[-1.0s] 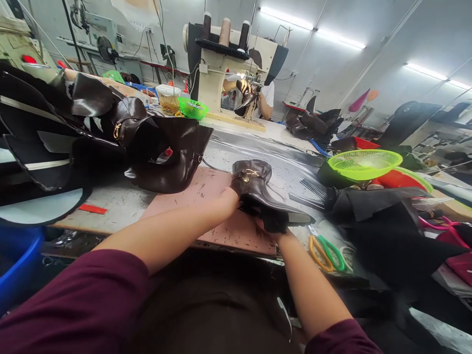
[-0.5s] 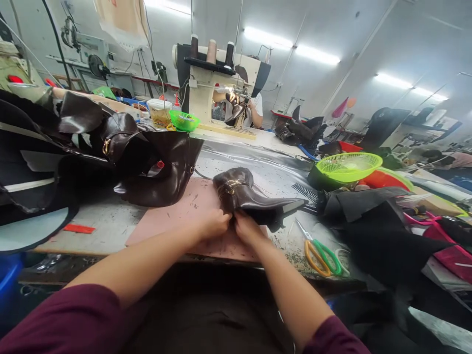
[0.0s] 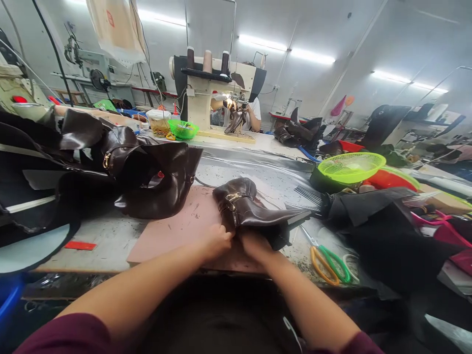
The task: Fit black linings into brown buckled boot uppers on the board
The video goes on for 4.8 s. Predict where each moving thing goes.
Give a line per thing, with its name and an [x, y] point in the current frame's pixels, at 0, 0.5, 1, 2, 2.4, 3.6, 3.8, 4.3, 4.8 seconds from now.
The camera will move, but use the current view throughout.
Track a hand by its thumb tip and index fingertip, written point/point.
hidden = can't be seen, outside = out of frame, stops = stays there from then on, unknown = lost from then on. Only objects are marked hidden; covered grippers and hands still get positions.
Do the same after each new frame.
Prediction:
brown buckled boot upper with black lining: [251, 208] [255, 210] [244, 205] [250, 203] [256, 211] [256, 209] [255, 212] [257, 207] [229, 212]
left hand: [226, 240]/[224, 245] [230, 227]/[221, 213] [243, 174]/[245, 171] [238, 224]/[236, 231] [233, 236]/[229, 237] [246, 292]/[248, 250] [227, 281]/[234, 256] [263, 266]/[263, 242] [205, 247]/[220, 242]
right hand: [238, 238]/[232, 232] [267, 237]/[276, 235] [248, 231]/[247, 214] [249, 245]/[247, 228] [252, 242]/[261, 248] [264, 230]/[264, 233] [266, 231]/[268, 238] [276, 241]/[276, 238] unknown

